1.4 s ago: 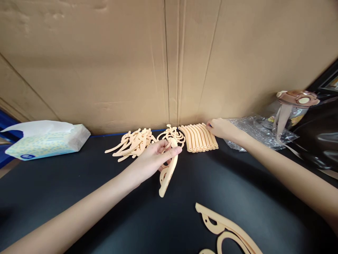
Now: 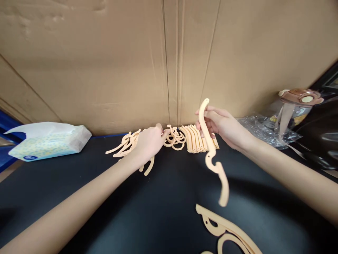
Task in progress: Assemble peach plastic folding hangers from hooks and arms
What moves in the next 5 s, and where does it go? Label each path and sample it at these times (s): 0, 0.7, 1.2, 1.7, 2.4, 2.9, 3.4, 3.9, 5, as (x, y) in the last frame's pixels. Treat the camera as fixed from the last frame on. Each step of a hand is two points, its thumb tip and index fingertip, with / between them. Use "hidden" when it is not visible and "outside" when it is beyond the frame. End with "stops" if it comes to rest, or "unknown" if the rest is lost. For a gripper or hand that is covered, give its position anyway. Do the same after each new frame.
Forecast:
peach folding hanger: (231, 231) (231, 231) (231, 231) (231, 231) (231, 231) (230, 227) (217, 208) (228, 197) (168, 139)
peach folding hanger half: (212, 152) (184, 132) (203, 148) (204, 120) hidden hidden hidden hidden hidden
left hand: (172, 128)/(165, 136) (179, 130)/(177, 139) (181, 137)/(180, 151) (139, 133)/(132, 135) (208, 213)/(204, 194) (195, 182)/(190, 177) (191, 167)/(191, 171) (180, 156)/(178, 171) (173, 149)/(177, 145)
right hand: (202, 112)/(198, 116) (189, 133)/(194, 134) (191, 130)/(193, 140) (205, 122)/(203, 122) (205, 146)/(196, 145) (202, 194)/(205, 191) (196, 166)/(197, 169) (192, 153)/(191, 160) (199, 134)/(206, 132)

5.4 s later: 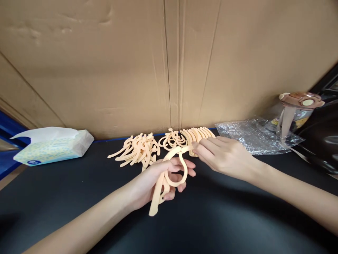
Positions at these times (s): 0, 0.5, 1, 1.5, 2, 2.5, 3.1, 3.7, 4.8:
peach folding hanger: (174, 161) (177, 170) (179, 160) (168, 178) (170, 173) (199, 161) (226, 183) (195, 142) (216, 147)
peach curved hanger arm: (191, 148) (206, 172) (211, 122) (206, 141) (205, 141) hidden hidden hidden hidden
left hand: (184, 168)/(192, 168) (190, 174)/(190, 181) (185, 157)/(181, 177) (186, 160)/(174, 163) (181, 157)/(175, 158) (189, 157)/(190, 161) (182, 155)/(177, 174) (176, 130)/(178, 140) (179, 140)/(177, 154)
right hand: (200, 151)/(199, 153) (200, 163)/(190, 161) (212, 119)/(213, 119) (210, 139)/(209, 143) (206, 141)/(207, 147) (193, 153)/(194, 155) (198, 147)/(201, 158) (216, 120)/(217, 112) (205, 128)/(206, 139)

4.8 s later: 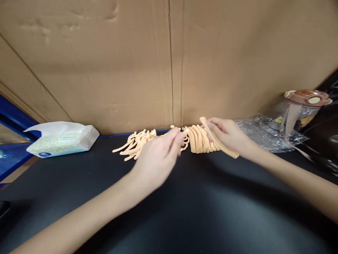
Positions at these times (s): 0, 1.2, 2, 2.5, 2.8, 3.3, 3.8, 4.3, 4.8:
peach curved hanger arm: hidden (208, 138) (216, 120) (205, 130) (204, 135) (209, 137) (211, 137) (218, 148) (220, 128)
left hand: (182, 134)/(179, 148) (209, 151)/(203, 145) (213, 117)/(209, 125) (199, 150)/(201, 146) (197, 147)/(199, 146) (200, 148)/(202, 145) (203, 149)/(203, 146) (190, 159)/(192, 138) (160, 163)/(164, 145)
right hand: (208, 124)/(208, 135) (217, 141)/(209, 142) (217, 126)/(216, 123) (201, 126)/(200, 122) (201, 127)/(200, 128) (218, 136)/(213, 138) (220, 139)/(209, 139) (223, 150)/(214, 146) (220, 119)/(216, 107)

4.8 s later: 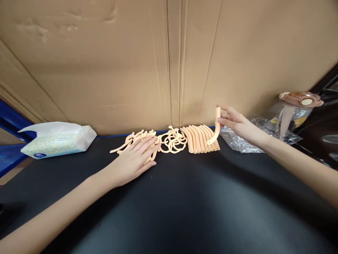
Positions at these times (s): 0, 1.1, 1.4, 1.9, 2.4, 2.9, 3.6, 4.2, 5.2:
peach curved hanger arm: (217, 128) (209, 137) (206, 138) (209, 143) (208, 136) (207, 138) hidden hidden hidden
left hand: (157, 163)/(162, 145) (185, 197)/(189, 173) unknown
right hand: (217, 120)/(212, 108) (210, 135)/(205, 137) (216, 141)/(205, 142) (216, 150)/(210, 148) (205, 123)/(203, 123) (201, 127)/(198, 121) (190, 198)/(185, 172) (194, 199)/(184, 176) (197, 199)/(185, 179)

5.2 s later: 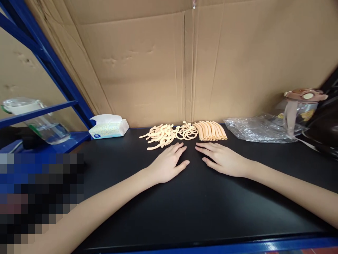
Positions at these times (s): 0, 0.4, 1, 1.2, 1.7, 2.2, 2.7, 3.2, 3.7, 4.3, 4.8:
right hand: (204, 160)/(195, 149) (204, 159)/(196, 150) (205, 159)/(198, 149) (205, 159)/(198, 148) (207, 157)/(198, 148) (207, 155)/(198, 148) (211, 155)/(198, 148) (210, 155)/(198, 147) (209, 154)/(198, 148) (211, 125)/(216, 123) (211, 126)/(215, 122)

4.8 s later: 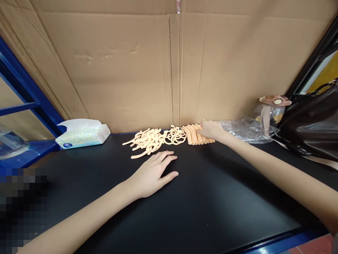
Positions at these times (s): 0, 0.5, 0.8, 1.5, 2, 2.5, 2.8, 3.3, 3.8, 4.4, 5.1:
bunch of peach hanger arms: hidden hidden (205, 133) (201, 121) (179, 163) (181, 166) (180, 166) (182, 167) (185, 168) stops
left hand: (177, 173)/(178, 160) (177, 173)/(178, 160) (177, 173)/(178, 160) (177, 173)/(177, 160) (174, 163)/(175, 147) (172, 166)/(177, 164) (171, 169)/(177, 166) (176, 167)/(179, 166) stops
right hand: (199, 131)/(202, 127) (201, 130)/(203, 126) (203, 133)/(204, 130) (200, 128)/(202, 124) (195, 167)/(187, 166) (189, 170)/(186, 164) (188, 169)/(185, 165) (185, 172)/(181, 166) (208, 141)/(206, 135) (204, 139)/(201, 134) (205, 134)/(202, 138)

